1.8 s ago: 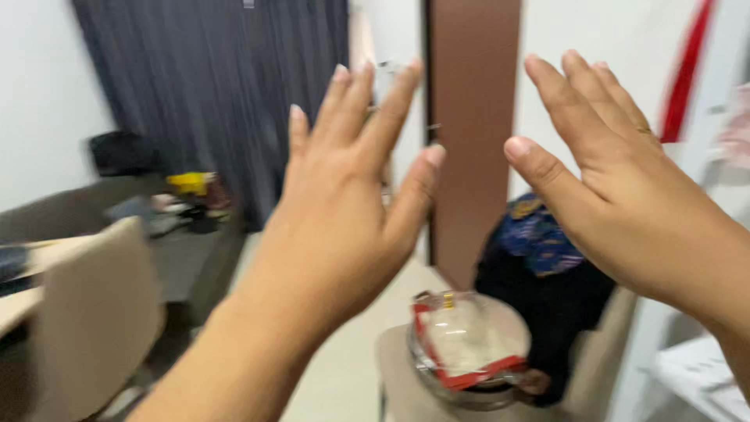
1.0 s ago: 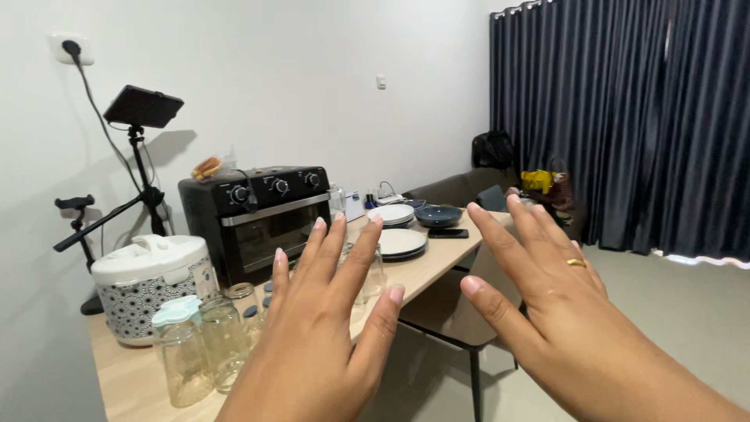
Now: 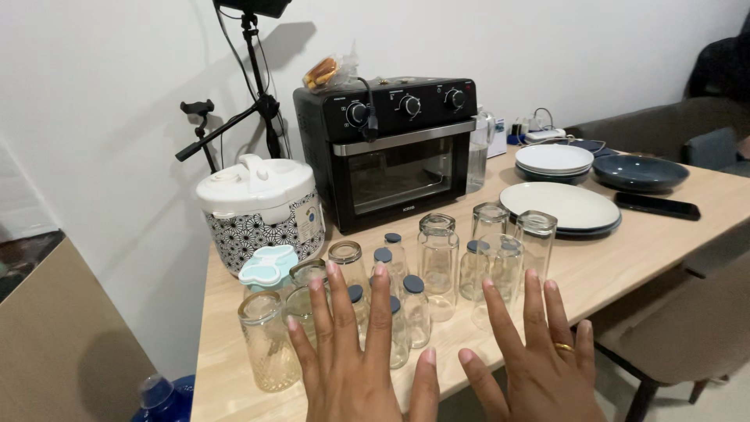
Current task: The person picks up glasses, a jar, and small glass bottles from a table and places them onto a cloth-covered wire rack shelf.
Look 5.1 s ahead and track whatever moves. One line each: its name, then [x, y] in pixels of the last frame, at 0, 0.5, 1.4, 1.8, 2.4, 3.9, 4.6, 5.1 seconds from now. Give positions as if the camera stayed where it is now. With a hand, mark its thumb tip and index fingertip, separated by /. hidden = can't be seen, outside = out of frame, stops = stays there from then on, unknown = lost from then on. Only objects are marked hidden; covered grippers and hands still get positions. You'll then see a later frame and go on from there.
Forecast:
dimpled clear glass tumbler: [270, 342] [270, 342] [270, 342] [272, 330] [272, 328] [254, 332] [188, 333] [290, 275]
lidless clear glass jar: [306, 316] [306, 316] [306, 316] [317, 322] [326, 339] hidden [269, 320] [384, 268]
left hand: [422, 354]/[375, 277] [448, 309]/[407, 246] [280, 347]/[239, 286] [290, 336]/[257, 306] [290, 340]/[265, 309] [244, 325]/[255, 301] [204, 332]/[198, 301] [275, 260]/[304, 246]
right hand: [468, 356]/[484, 277] [477, 320]/[485, 255] [346, 332]/[354, 281] [301, 341]/[340, 271] [342, 347]/[343, 314] [290, 301]/[332, 249] [250, 348]/[289, 285] [369, 262]/[403, 218]

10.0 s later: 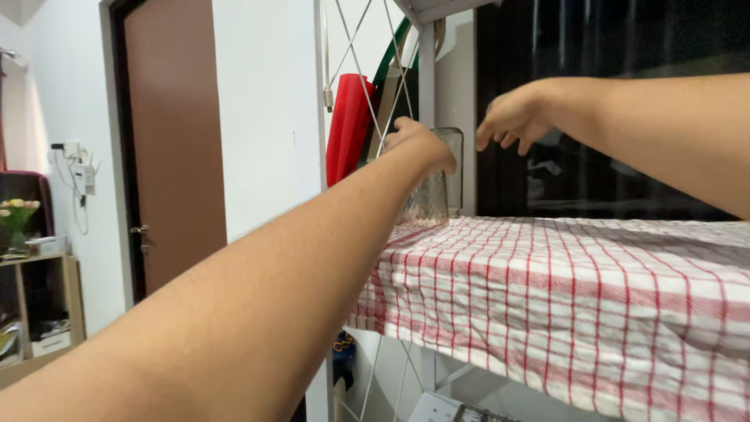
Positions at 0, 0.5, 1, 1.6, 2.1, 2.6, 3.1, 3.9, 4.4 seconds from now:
left hand: [453, 169]/[390, 128] [448, 172]/[370, 83] unknown
right hand: [479, 145]/[483, 137] [482, 29]/outside unknown

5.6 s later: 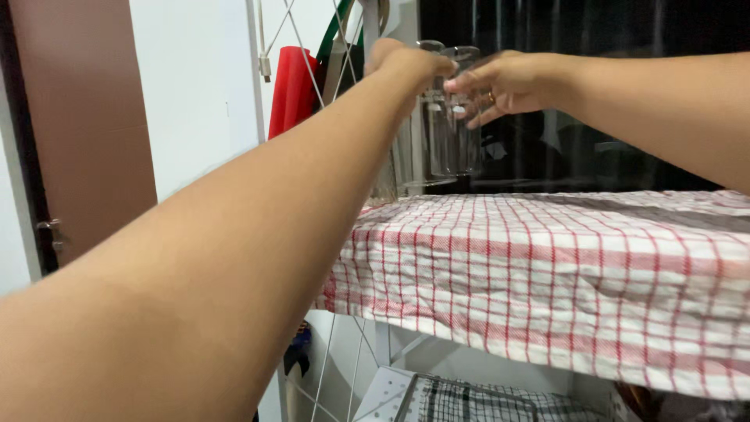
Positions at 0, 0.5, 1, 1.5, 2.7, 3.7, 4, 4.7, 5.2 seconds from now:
tall straight thin-walled glass: [427, 117] [425, 145] [420, 147] [416, 141] [440, 169] hidden hidden hidden hidden
straight thin-walled glass: [458, 113] [443, 146] [440, 151] [436, 149] [463, 173] hidden hidden hidden hidden
left hand: [452, 64]/[411, 68] [452, 106]/[382, 94] [453, 123]/[385, 99] [449, 147]/[382, 112] [346, 114]/outside unknown
right hand: [451, 83]/[452, 85] [440, 124]/[424, 123] [441, 124]/[423, 121] [439, 147]/[424, 144] outside unknown

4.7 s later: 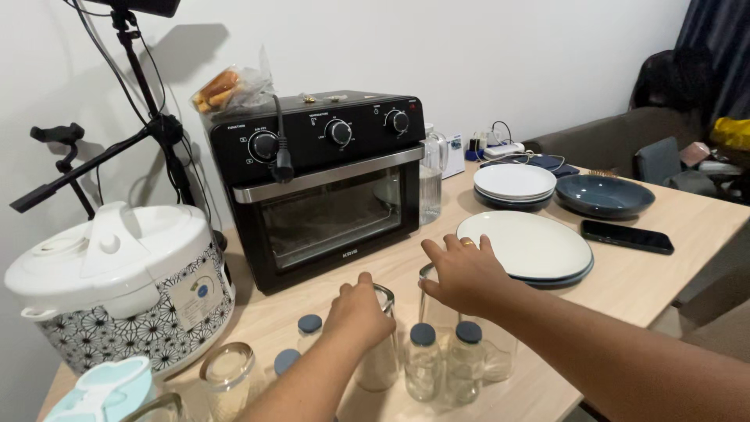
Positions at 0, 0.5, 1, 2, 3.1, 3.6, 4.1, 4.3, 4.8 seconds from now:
dimpled clear glass tumbler: [233, 380] [235, 388] [216, 352] [222, 310] hidden hidden hidden hidden hidden
smooth square-based glass tumbler: [158, 410] [158, 410] [158, 410] outside hidden hidden hidden hidden hidden
left hand: [388, 326]/[365, 284] [255, 388]/[246, 321] [227, 359]/[229, 302] outside/[142, 406] unknown
right hand: [424, 284]/[431, 248] [293, 318]/[291, 275] [239, 373]/[242, 290] [195, 349]/[232, 268] unknown

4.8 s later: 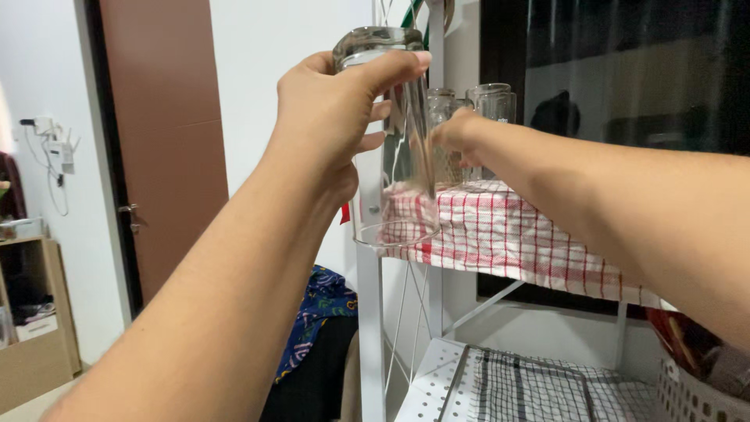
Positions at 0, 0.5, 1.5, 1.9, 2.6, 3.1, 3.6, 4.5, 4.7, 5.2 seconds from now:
dimpled clear glass tumbler: [439, 141] [453, 146] [418, 118] [418, 118] [418, 118] [418, 118] [418, 118] hidden hidden hidden
smooth square-based glass tumbler: [388, 137] [396, 138] [490, 110] [508, 105] [548, 123] [543, 138] [540, 143] hidden hidden hidden
left hand: [418, 66]/[391, 64] [420, 74]/[396, 73] [526, 61]/[467, 54] [535, 73]/[506, 78] [566, 105]/[541, 107] [557, 121]/[558, 124] [558, 120]/[550, 127] [286, 75]/outside unknown
right hand: [425, 138]/[436, 134] [412, 148]/[414, 140] [490, 118]/[488, 88] [511, 114]/[512, 111] [556, 131]/[552, 117] [552, 144]/[545, 140] [552, 147]/[541, 144] [367, 82]/[359, 10] unknown

